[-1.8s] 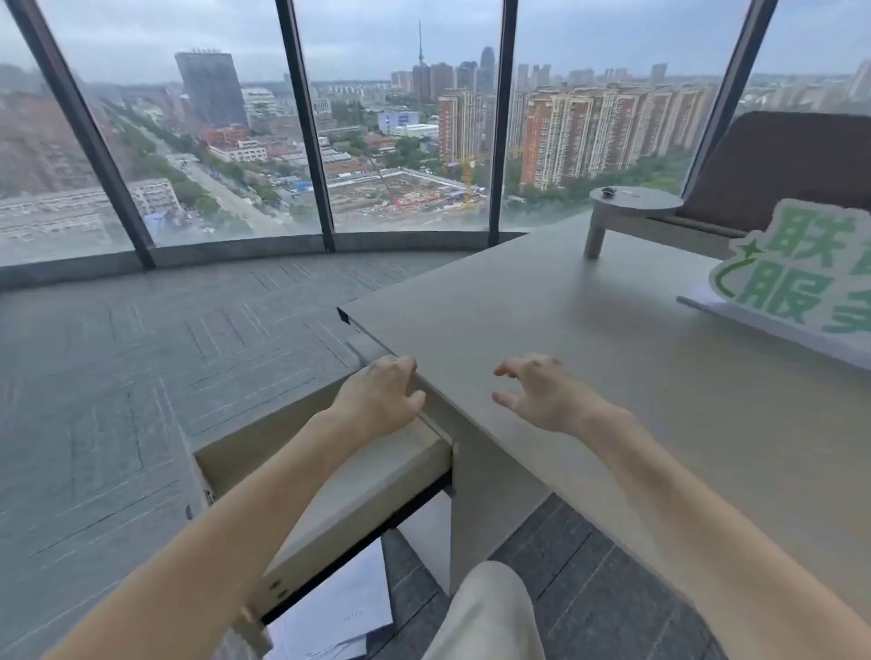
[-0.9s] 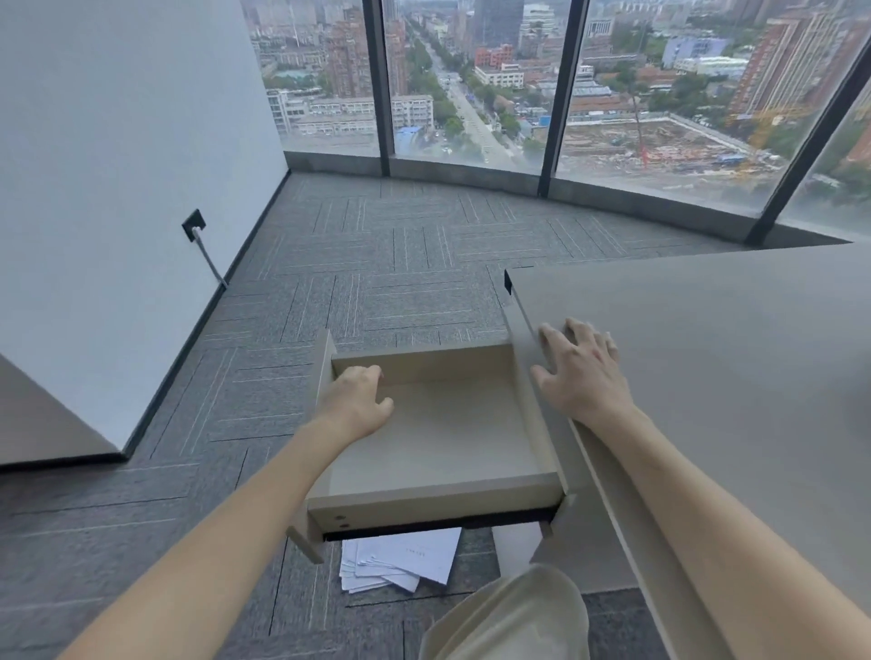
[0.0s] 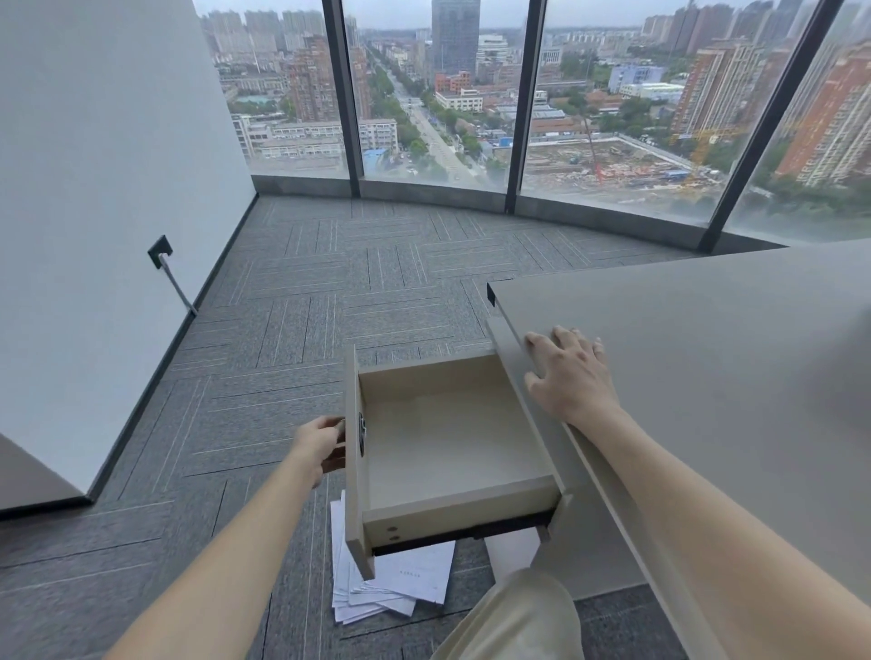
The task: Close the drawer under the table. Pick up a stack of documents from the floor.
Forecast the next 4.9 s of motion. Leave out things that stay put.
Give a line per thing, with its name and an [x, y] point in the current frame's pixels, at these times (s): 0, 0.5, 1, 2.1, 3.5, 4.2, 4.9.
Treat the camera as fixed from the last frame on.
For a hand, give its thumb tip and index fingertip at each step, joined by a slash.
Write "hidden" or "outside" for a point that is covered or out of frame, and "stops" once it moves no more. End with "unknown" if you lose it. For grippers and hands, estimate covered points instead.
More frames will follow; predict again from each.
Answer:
beige desk drawer with black lock: [446, 449] [468, 448] [496, 442] [517, 422] [515, 413] stops
left hand: [347, 426]/[354, 424] [399, 418]/[401, 420] [460, 407]/[456, 412] [509, 402]/[504, 404] [478, 376]/[473, 421] [343, 469]/[335, 480] [340, 489]/[337, 488]
right hand: [530, 374]/[528, 342] [530, 374]/[527, 343] [530, 373]/[528, 338] [532, 370]/[528, 340] [527, 373]/[530, 345] [423, 457]/[428, 443] [410, 487]/[421, 484]

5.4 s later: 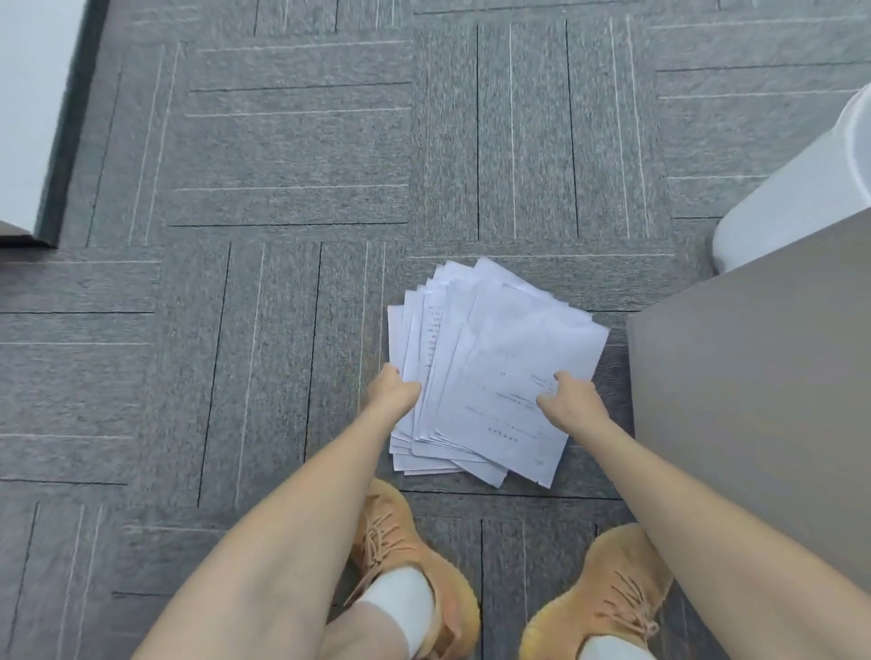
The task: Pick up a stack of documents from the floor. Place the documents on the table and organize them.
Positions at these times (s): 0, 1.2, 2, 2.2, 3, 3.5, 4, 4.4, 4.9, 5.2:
stack of white paper documents: [490, 372] [470, 364] [470, 368] [468, 370] [472, 373] [487, 306] hidden hidden hidden hidden
left hand: [414, 387]/[397, 375] [417, 380]/[391, 370] [428, 393]/[398, 370] [432, 384]/[389, 375] [433, 385]/[433, 371] [432, 323]/[424, 317] unknown
right hand: [542, 396]/[557, 380] [496, 400]/[525, 361] [486, 411]/[515, 369] [486, 406]/[519, 367] [493, 401]/[526, 367] [545, 335]/[539, 327] unknown

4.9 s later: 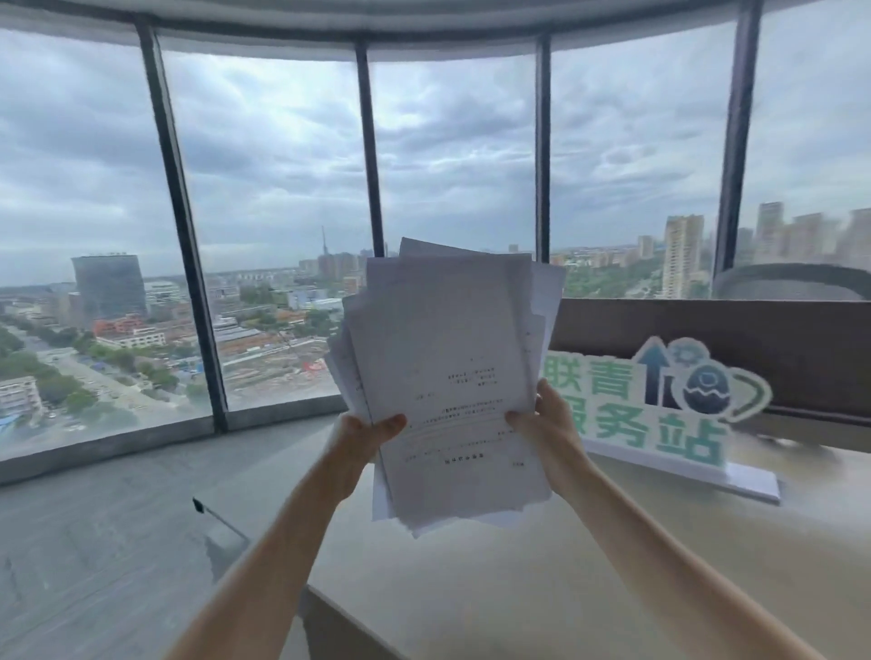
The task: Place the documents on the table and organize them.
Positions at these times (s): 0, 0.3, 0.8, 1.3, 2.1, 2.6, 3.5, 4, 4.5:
stack of white paper documents: [449, 384] [544, 396] [591, 381] [613, 415] [640, 443] [644, 458] [642, 448] [617, 454] [537, 464]
left hand: [407, 427]/[404, 416] [510, 429]/[500, 427] [541, 413]/[539, 405] [570, 428]/[569, 419] [600, 402]/[600, 400] [609, 469]/[605, 469] [603, 491]/[604, 487] [581, 483]/[586, 485] [487, 467]/[501, 472]
right hand: [515, 424]/[508, 392] [602, 435]/[602, 418] [649, 434]/[650, 411] [681, 461]/[680, 419] [706, 424]/[725, 393] [700, 484]/[701, 468] [696, 496]/[698, 469] [673, 503]/[665, 479] [599, 488]/[581, 484]

